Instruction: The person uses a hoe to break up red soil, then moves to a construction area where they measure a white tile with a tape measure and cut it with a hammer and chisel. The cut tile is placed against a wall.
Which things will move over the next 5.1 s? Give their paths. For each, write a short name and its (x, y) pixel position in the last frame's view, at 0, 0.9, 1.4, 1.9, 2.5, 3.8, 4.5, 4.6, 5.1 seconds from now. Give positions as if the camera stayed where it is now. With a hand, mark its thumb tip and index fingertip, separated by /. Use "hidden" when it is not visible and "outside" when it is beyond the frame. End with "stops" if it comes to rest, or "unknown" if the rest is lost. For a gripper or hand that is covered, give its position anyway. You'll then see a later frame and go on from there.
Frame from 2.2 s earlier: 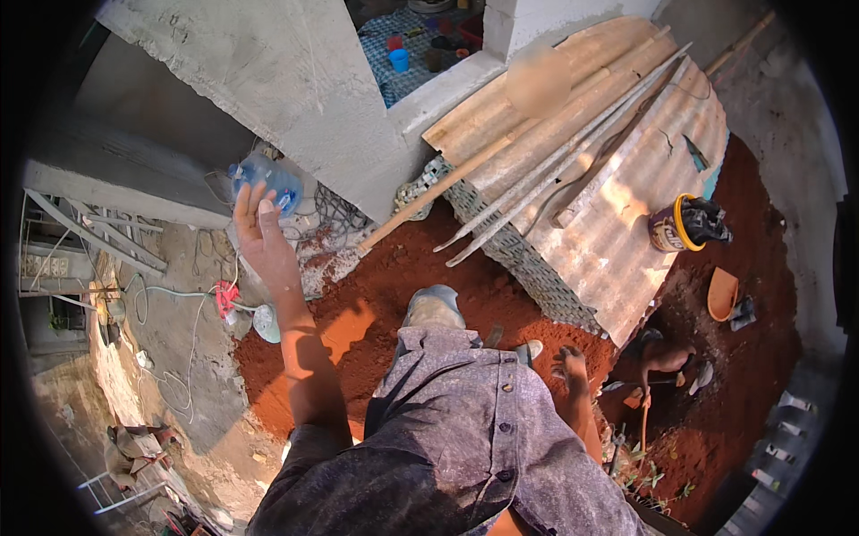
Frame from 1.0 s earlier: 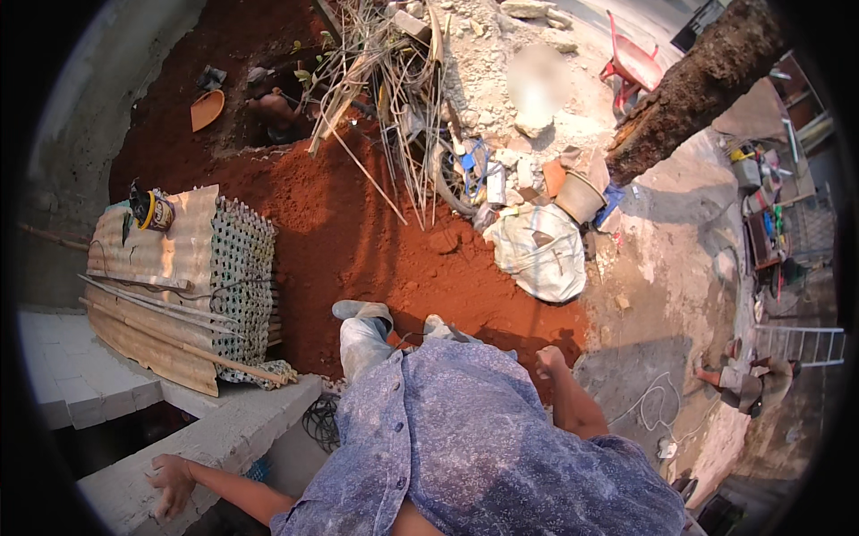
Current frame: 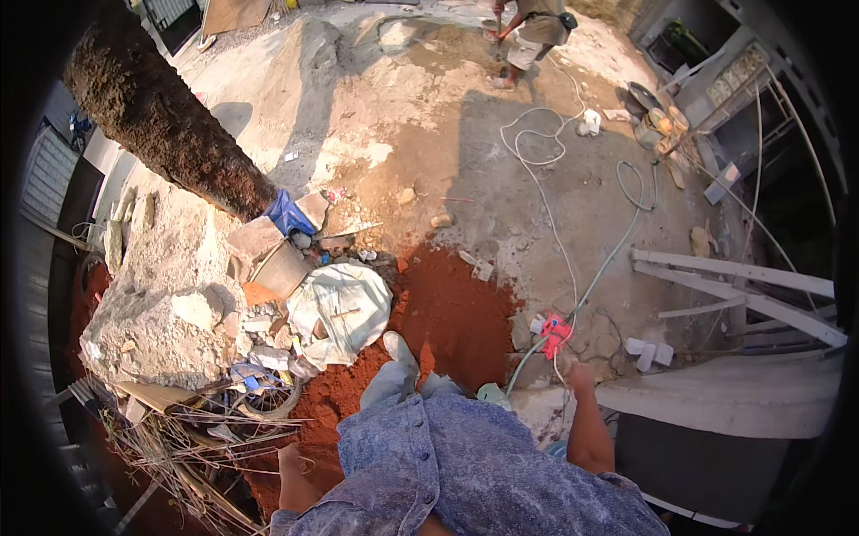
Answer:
left hand: (292, 440)/(294, 441) (704, 239)/(704, 232) (425, 189)/(413, 189) (614, 105)/(610, 104) (554, 113)/(547, 115) (593, 66)/(590, 69) (602, 37)/(599, 39) (601, 35)/(600, 37) (647, 49)/(645, 51)
right hand: (566, 364)/(562, 371) (559, 356)/(555, 357) (573, 291)/(569, 291) (623, 231)/(620, 234) (661, 212)/(658, 215) (719, 130)/(716, 135) (643, 92)/(641, 96) (631, 61)/(630, 65) (661, 73)/(657, 73)

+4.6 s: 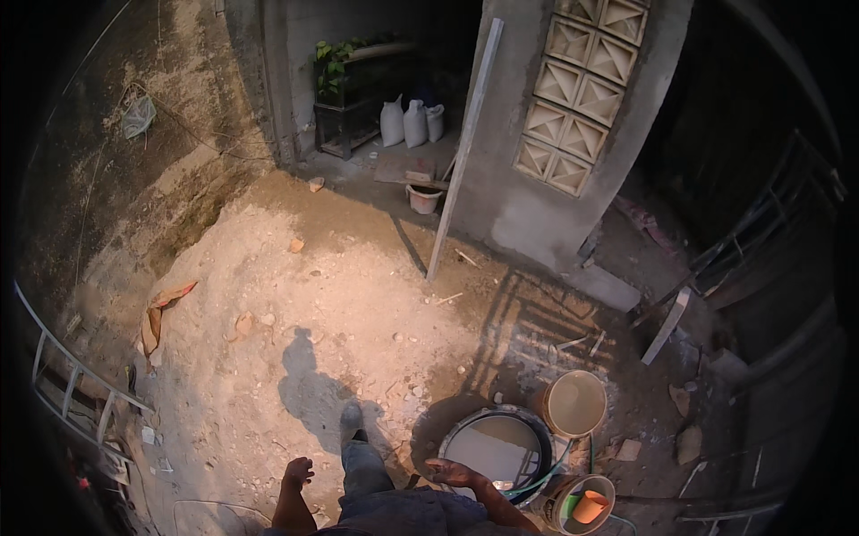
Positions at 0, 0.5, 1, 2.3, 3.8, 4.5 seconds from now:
light gray concrete block: (666, 326) (666, 326) (666, 326) (666, 326) (677, 299) (679, 300)
left hand: (327, 466)/(329, 466) (380, 287)/(381, 289) (498, 285)/(501, 289) (618, 201)/(615, 207) (710, 222)/(707, 226) (729, 222)/(727, 225)
right hand: (459, 469)/(460, 463) (537, 397)/(527, 411) (499, 419)/(495, 422) (658, 268)/(656, 273) (681, 282)/(669, 270) (690, 285)/(679, 283)

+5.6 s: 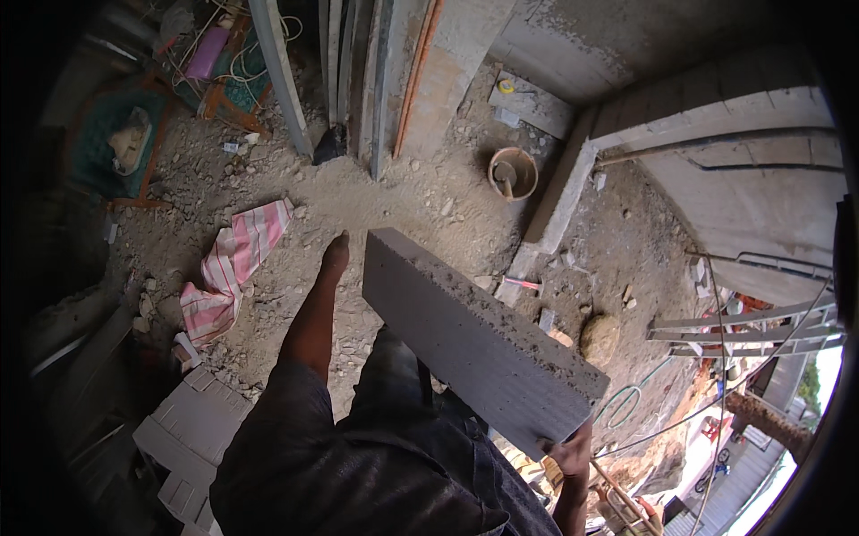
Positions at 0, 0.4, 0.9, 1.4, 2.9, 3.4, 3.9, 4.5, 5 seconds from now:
light gray concrete block: (481, 342) (438, 294) (425, 231) (423, 193) hidden hidden (423, 153) stops
wooden-handled trowel: (506, 178) (506, 178) (506, 178) (506, 178) (559, 158) (559, 170) (538, 178) (525, 184) (511, 177)
small orange mortar bucket: (511, 174) (511, 174) (511, 174) (511, 174) (511, 174) (511, 174) (511, 174) (522, 155) (513, 155)
left hand: (354, 237)/(357, 243) (324, 266)/(345, 273) (313, 226)/(323, 225) (376, 228)/(355, 188) unknown
right hand: (539, 443)/(568, 400) (543, 279)/(533, 280) (513, 227)/(498, 229) (457, 205)/(457, 212) (539, 167)/(545, 166) (547, 171)/(544, 169) (532, 183)/(536, 187) (513, 199)/(521, 200) (512, 196)/(515, 187)

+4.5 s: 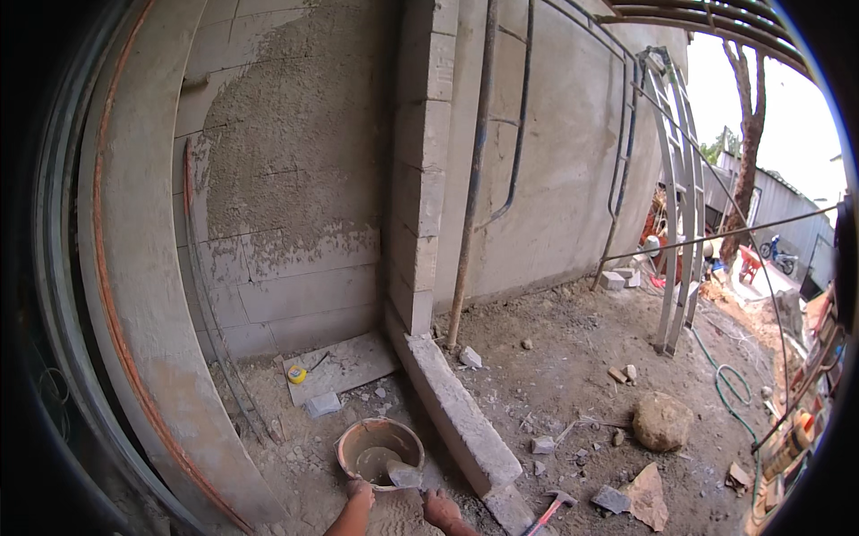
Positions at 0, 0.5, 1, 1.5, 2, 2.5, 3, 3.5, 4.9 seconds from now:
wooden-handled trowel: (409, 480) (392, 487) (413, 515) outside outside outside hidden outside outside
small orange mortar bucket: (380, 454) (372, 463) (388, 458) (379, 478) stops
left hand: (353, 473)/(358, 482) (350, 481)/(355, 486) (358, 474)/(363, 480) outside unknown
right hand: (421, 504)/(430, 494) (419, 500)/(410, 490) (435, 521)/(436, 510) outside outside outside unknown

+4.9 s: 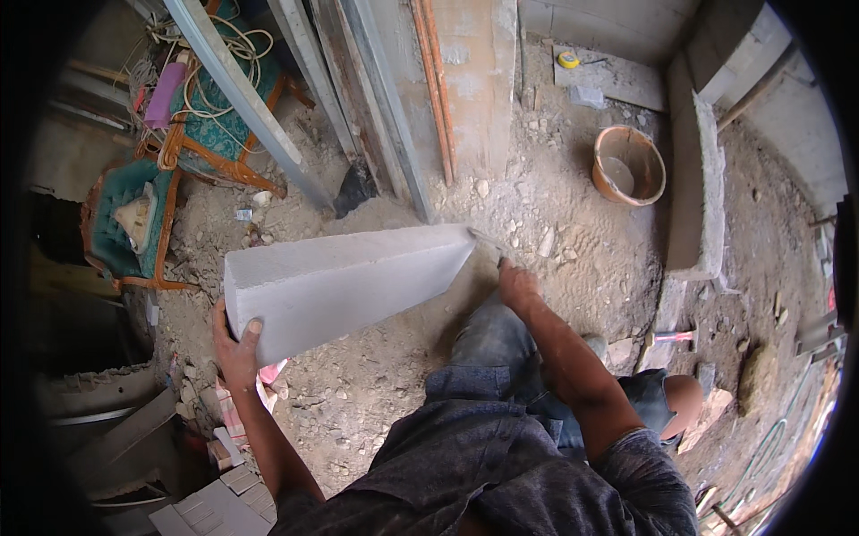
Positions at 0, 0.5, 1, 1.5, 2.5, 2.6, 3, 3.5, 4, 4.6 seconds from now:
light gray concrete block: (342, 285) (359, 245) (354, 257) (349, 268) (366, 246) (368, 248) (391, 288) (344, 323) (425, 263) (548, 242)
wooden-handled trowel: (489, 244) (324, 192) (324, 218) (325, 242) (623, 179) (623, 181) (615, 194) stops
left hand: (255, 319)/(229, 296) (290, 238)/(258, 216) (290, 262)/(252, 233) (268, 300)/(234, 277) (292, 262)/(252, 232) (311, 256)/(266, 216) (322, 328)/(269, 282) (294, 343)/(251, 314) (426, 254)/(382, 199) (491, 219)/(469, 163)
right hand: (500, 278)/(501, 271) (382, 248)/(373, 216) (477, 242)/(481, 228) (393, 309)/(387, 281) (636, 179)/(629, 181) (636, 183)/(628, 180) (346, 319)/(333, 240) (570, 227)/(581, 201) (448, 264)/(437, 189) (557, 262)/(582, 177)

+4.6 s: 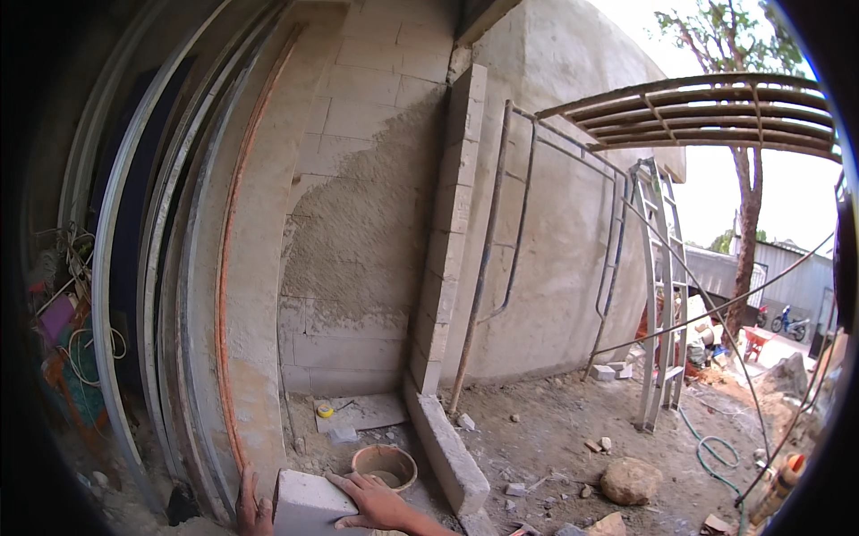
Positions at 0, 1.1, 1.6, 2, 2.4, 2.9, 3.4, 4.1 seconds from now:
light gray concrete block: (314, 507) outside outside outside outside outside stops
left hand: (276, 500)/(258, 475) outside outside outside outside outside unknown
right hand: (338, 527)/(330, 473) outside/(457, 498) outside/(418, 503) outside/(400, 533) outside outside outside outside

